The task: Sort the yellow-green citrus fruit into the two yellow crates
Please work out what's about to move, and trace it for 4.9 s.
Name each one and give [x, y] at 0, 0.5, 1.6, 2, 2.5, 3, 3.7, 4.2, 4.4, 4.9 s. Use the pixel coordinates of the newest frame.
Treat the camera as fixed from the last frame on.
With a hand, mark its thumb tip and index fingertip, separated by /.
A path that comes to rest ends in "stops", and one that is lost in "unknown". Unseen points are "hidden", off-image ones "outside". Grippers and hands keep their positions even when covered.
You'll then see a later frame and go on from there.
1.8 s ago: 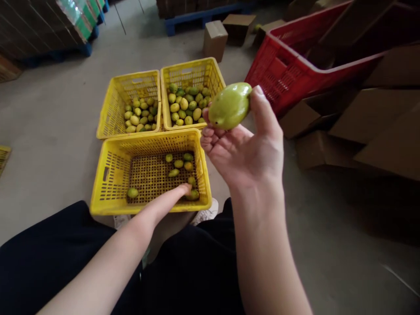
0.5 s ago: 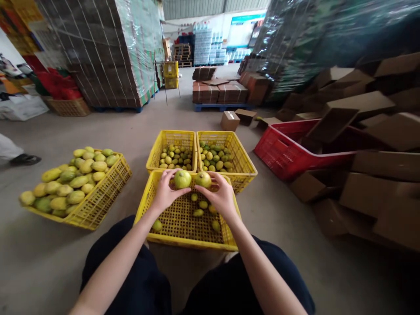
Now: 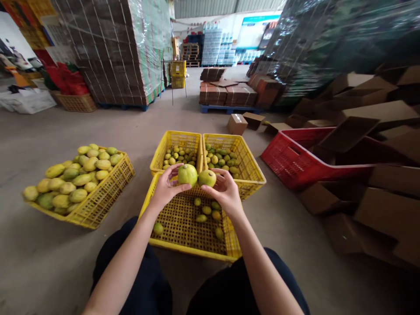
yellowish citrus fruit: [207, 179] [209, 178] [205, 180] [204, 183] [191, 180] [187, 176] [191, 175] [191, 179] [189, 182] [188, 185]
large green citrus fruit: [188, 176] [190, 176] [185, 181] [184, 187] [185, 192] [185, 190] [210, 176] [213, 180] [211, 183] [207, 190]
left hand: [192, 186]/[184, 167] [183, 178]/[184, 170] [186, 177]/[190, 175] [176, 174]/[186, 175] [181, 178]/[185, 177] [182, 176]/[183, 175] [198, 184]/[190, 169] [189, 171]/[189, 172] [185, 172]/[193, 178] [181, 180]/[191, 183]
right hand: [201, 187]/[208, 174] [216, 178]/[214, 174] [205, 177]/[201, 175] [208, 176]/[201, 167] [195, 182]/[189, 170] [181, 201]/[182, 178] [203, 185]/[212, 168] [211, 178]/[220, 169] [215, 171]/[206, 179] [208, 178]/[199, 188]

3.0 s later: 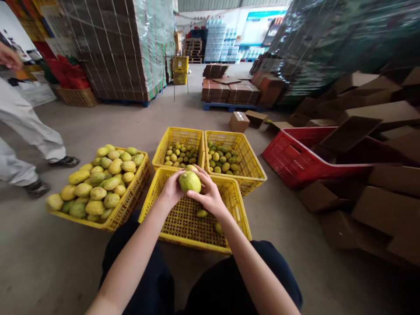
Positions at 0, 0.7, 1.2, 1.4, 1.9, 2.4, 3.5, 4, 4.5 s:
yellowish citrus fruit: [192, 170] [196, 169] [195, 173] [193, 177] [191, 180] [196, 175] [189, 170] [181, 170] [181, 172]
large green citrus fruit: [190, 183] [214, 170] [217, 173] [215, 177] [210, 184] [216, 176] [225, 177] [213, 178] [215, 178]
left hand: [187, 170]/[187, 169] [203, 177]/[195, 163] [194, 165]/[193, 166] [189, 166]/[196, 172] [185, 175]/[194, 178] [203, 183]/[189, 169] [184, 166]/[189, 166] [175, 168]/[184, 164] [181, 167]/[182, 167]
right hand: [186, 193]/[187, 171] [208, 178]/[217, 163] [216, 172]/[224, 164] [219, 165]/[210, 174] [212, 172]/[202, 183] [209, 182]/[227, 173] [234, 167]/[221, 171] [219, 169]/[211, 169] [219, 166]/[213, 168]

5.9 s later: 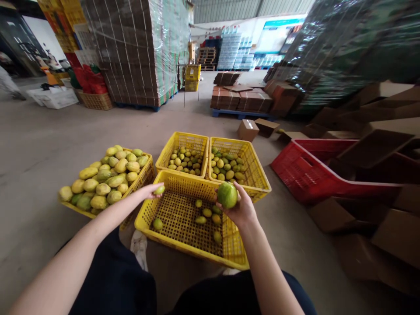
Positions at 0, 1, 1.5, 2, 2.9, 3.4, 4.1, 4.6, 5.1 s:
large green citrus fruit: [227, 195] [226, 202] [231, 151] stops
green oval citrus fruit: [201, 220] [201, 220] [201, 220] [200, 217] [245, 201] [272, 201] [244, 194] [217, 208] [203, 200]
yellow-green citrus fruit: [207, 213] [207, 213] [207, 213] [207, 213] [207, 213] [205, 207] [203, 194] [173, 186] [184, 190]
left hand: [165, 182]/[164, 181] [143, 197]/[135, 198] [151, 204]/[149, 204] [153, 206]/[152, 205] unknown
right hand: [230, 182]/[224, 184] [224, 190]/[220, 193] [203, 214]/[206, 214] [198, 222]/[196, 218] [243, 190]/[242, 192] [272, 191]/[269, 195] [240, 185]/[236, 183] [218, 188]/[214, 196] [206, 183]/[202, 192]

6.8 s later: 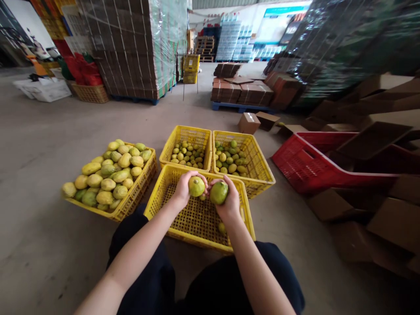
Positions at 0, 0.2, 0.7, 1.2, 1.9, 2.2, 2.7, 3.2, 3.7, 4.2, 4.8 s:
green oval citrus fruit: [219, 192] [213, 185] [214, 183] [220, 175] [222, 171] [224, 174] [222, 176] [218, 180] [213, 179] [208, 180] [209, 182]
yellow-green citrus fruit: [196, 186] [192, 178] [193, 173] [200, 169] [196, 165] [194, 170] [191, 172] [191, 177] [187, 170] stops
left hand: [198, 171]/[204, 181] [189, 169]/[198, 170] [191, 165]/[194, 168] [210, 178]/[194, 163] [190, 162]/[198, 157] [188, 157]/[203, 164] [186, 161]/[202, 170] [187, 168]/[199, 170] [181, 164]/[190, 163] [183, 166]/[190, 163] [181, 162]/[190, 161]
right hand: [221, 174]/[214, 183] [218, 175]/[213, 177] [213, 176]/[213, 177] [211, 182]/[228, 171] [226, 173]/[227, 170] [225, 173]/[219, 169] [229, 170]/[219, 173] [224, 170]/[213, 176] [218, 171]/[207, 174] [209, 176]/[210, 175] [215, 177]/[210, 175]

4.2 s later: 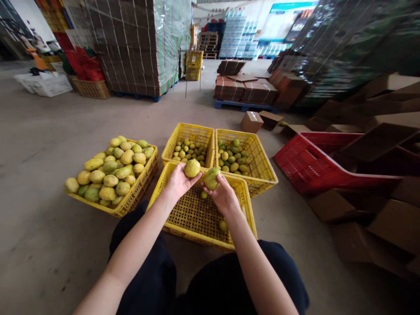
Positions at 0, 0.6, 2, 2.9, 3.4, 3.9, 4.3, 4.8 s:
green oval citrus fruit: [212, 179] [213, 180] [222, 184] [224, 182] [208, 191] [194, 225] [191, 212] hidden
yellow-green citrus fruit: [192, 168] [191, 166] [188, 166] [195, 175] [188, 170] [160, 163] [160, 163] [163, 164]
left hand: [187, 164]/[194, 161] [185, 160]/[195, 159] [187, 157]/[197, 153] [192, 164]/[194, 162] [185, 162]/[185, 159] [156, 157]/[156, 152] [155, 158]/[155, 151] [158, 159]/[159, 153]
right hand: [213, 174]/[214, 174] [219, 175]/[214, 173] [227, 172]/[219, 170] [230, 174]/[227, 168] [209, 182]/[206, 180] [191, 215]/[190, 217] [191, 201]/[190, 201] [199, 197]/[196, 196]

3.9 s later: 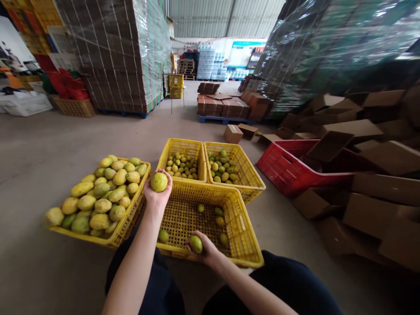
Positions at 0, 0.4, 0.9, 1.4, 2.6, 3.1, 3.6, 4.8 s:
green oval citrus fruit: [196, 244] [192, 230] hidden hidden hidden hidden hidden hidden
yellow-green citrus fruit: [159, 182] [158, 182] [161, 183] [198, 216] hidden hidden hidden hidden
light green citrus fruit: [163, 236] [163, 236] [163, 236] hidden [155, 233] [170, 224] [186, 210] [193, 206]
left hand: [154, 177]/[153, 171] [152, 177]/[152, 171] [156, 178]/[157, 172] [197, 209]/[196, 208] [182, 231]/[178, 227] [185, 227]/[179, 219] [198, 194]/[202, 202] [194, 192]/[197, 193]
right hand: [192, 233]/[191, 235] [191, 217]/[190, 218] [199, 212]/[196, 212] [182, 278]/[182, 272] [205, 263]/[201, 250] [207, 254]/[201, 246] [211, 258]/[208, 249] [213, 222]/[214, 216]

